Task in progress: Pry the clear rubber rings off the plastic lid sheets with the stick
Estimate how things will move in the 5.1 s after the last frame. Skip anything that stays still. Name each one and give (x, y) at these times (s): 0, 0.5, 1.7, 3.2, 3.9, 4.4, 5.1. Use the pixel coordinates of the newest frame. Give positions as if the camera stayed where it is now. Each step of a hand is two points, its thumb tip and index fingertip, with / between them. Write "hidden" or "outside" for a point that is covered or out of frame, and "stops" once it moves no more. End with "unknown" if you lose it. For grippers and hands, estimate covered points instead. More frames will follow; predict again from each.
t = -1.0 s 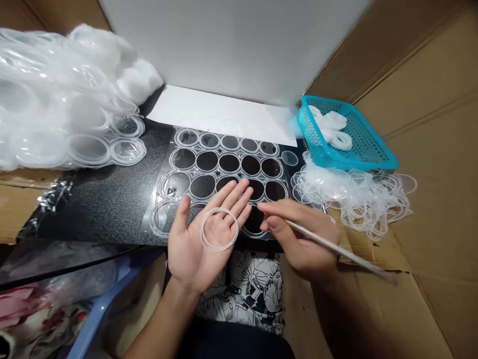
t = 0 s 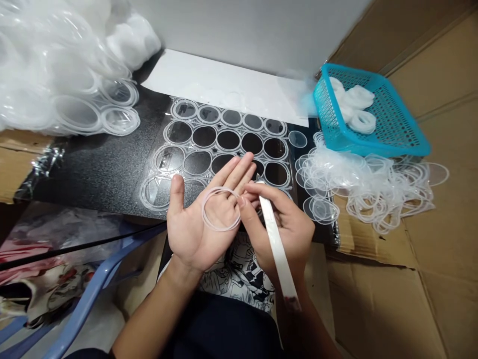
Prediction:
flat white stick: (278, 249) (285, 245) (460, 124) (255, 138) (258, 128) (263, 127) (255, 165)
clear rubber ring: (221, 208) (220, 207) (418, 111) hidden hidden hidden hidden
left hand: (184, 170)/(237, 152) (186, 169)/(233, 151) (271, 221)/(279, 201) (241, 185)/(235, 158) (241, 184)/(235, 159) (241, 183)/(236, 159) (242, 180)/(240, 159)
right hand: (241, 203)/(242, 188) (255, 199)/(254, 187) (451, 88)/(440, 89) (232, 146)/(226, 148) (233, 141)/(230, 145) (238, 141)/(234, 145) (237, 152)/(228, 152)

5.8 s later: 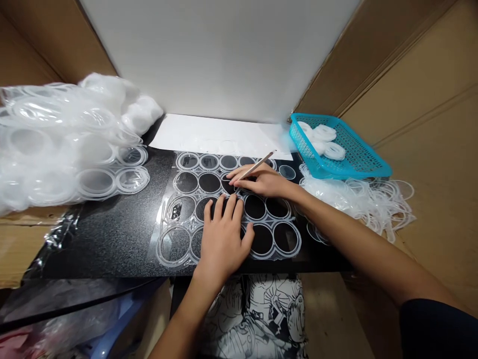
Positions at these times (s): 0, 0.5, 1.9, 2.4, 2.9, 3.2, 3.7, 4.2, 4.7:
flat white stick: (254, 167) (263, 161) (305, 278) (325, 341) outside (322, 231) (250, 171) (265, 168) (297, 186)
clear plastic sheet of rings: (229, 204) (229, 204) (230, 208) (230, 216) (216, 242) (220, 228) (214, 211) (216, 209) (217, 213)
left hand: (249, 221)/(244, 201) (249, 222)/(244, 203) (181, 262)/(166, 268) (159, 269)/(142, 290) (167, 354)/(131, 357) (144, 230)/(148, 214) (183, 165)/(172, 168) (181, 157)/(175, 150) (282, 237)/(280, 217)
right hand: (235, 183)/(230, 187) (240, 178)/(236, 182) (298, 246)/(288, 248) (320, 292)/(299, 280) (285, 354)/(276, 337) (294, 209)/(274, 202) (248, 159)/(250, 159) (260, 158)/(258, 153) (271, 193)/(268, 192)

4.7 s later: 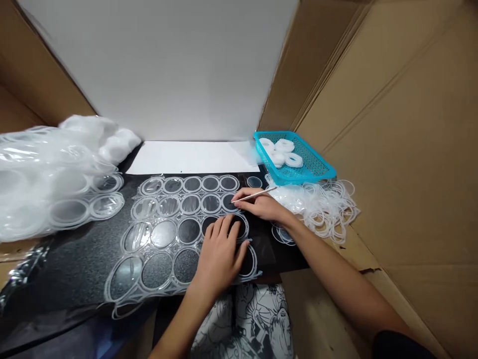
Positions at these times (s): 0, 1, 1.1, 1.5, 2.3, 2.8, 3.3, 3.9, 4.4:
flat white stick: (255, 194) (252, 219) (249, 213) (294, 168) (230, 191) (230, 194) (224, 201) (318, 209) (208, 193)
left hand: (247, 243)/(245, 224) (247, 239)/(240, 220) (247, 239)/(241, 220) (246, 239)/(243, 224) (222, 242)/(216, 223) (224, 240)/(218, 223) (225, 239)/(219, 220) (213, 238)/(214, 226) (200, 240)/(198, 225)
right hand: (235, 203)/(233, 203) (237, 210)/(228, 209) (238, 200)/(228, 197) (270, 172)/(264, 173) (212, 206)/(211, 208) (214, 207)/(212, 210) (216, 193)/(207, 190) (278, 209)/(274, 212) (191, 208)/(189, 210)

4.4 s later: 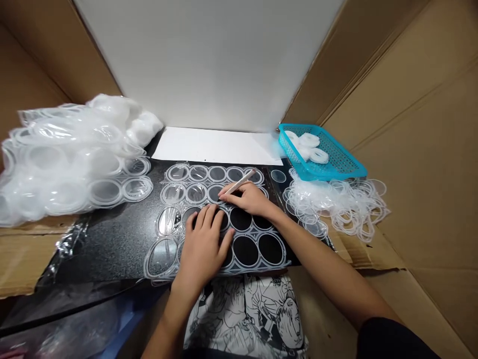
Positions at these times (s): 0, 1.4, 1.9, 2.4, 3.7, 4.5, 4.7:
flat white stick: (238, 183) (214, 181) (212, 206) (206, 144) (188, 185) (207, 124) (190, 152)
left hand: (230, 228)/(227, 214) (210, 231)/(204, 215) (212, 224)/(204, 210) (211, 224)/(205, 212) (188, 225)/(182, 211) (188, 226)/(181, 212) (180, 215)/(177, 205)
right hand: (221, 197)/(218, 199) (196, 197)/(194, 201) (196, 204)/(191, 206) (196, 149)/(194, 156) (170, 200)/(169, 205) (192, 136)/(190, 139) (174, 169)/(174, 173)

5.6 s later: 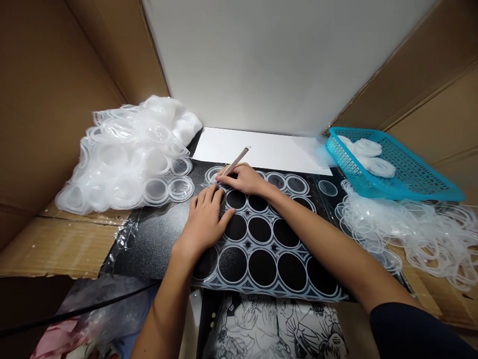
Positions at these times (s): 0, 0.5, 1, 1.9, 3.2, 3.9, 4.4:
flat white stick: (235, 163) (235, 170) (242, 168) (256, 165) outside (259, 164) (245, 150)
left hand: (231, 208)/(227, 193) (232, 207)/(226, 192) (231, 208)/(226, 193) (241, 208)/(241, 196) stops

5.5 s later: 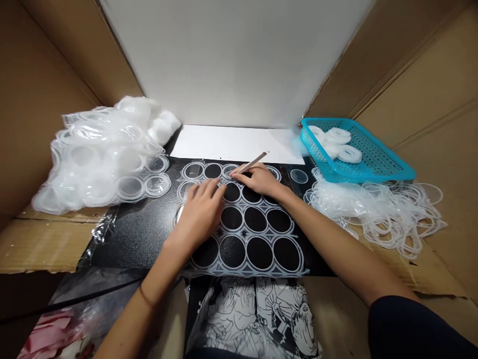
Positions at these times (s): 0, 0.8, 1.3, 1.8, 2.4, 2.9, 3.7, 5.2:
flat white stick: (250, 165) (255, 135) (436, 184) (263, 156) (255, 178) (293, 156) (288, 167) (290, 121)
left hand: (226, 201)/(230, 188) (249, 211)/(240, 192) (235, 196)/(229, 181) (206, 189)/(196, 175) (262, 203)/(253, 187) (263, 204)/(259, 189) (271, 206)/(268, 190) (271, 208)/(271, 193)
right hand: (233, 175)/(229, 178) (246, 131)/(240, 137) (376, 193)/(373, 202) (247, 172)/(244, 174) (246, 173)/(240, 176) (270, 160)/(264, 163) (268, 176)/(263, 178) (279, 125)/(274, 127)

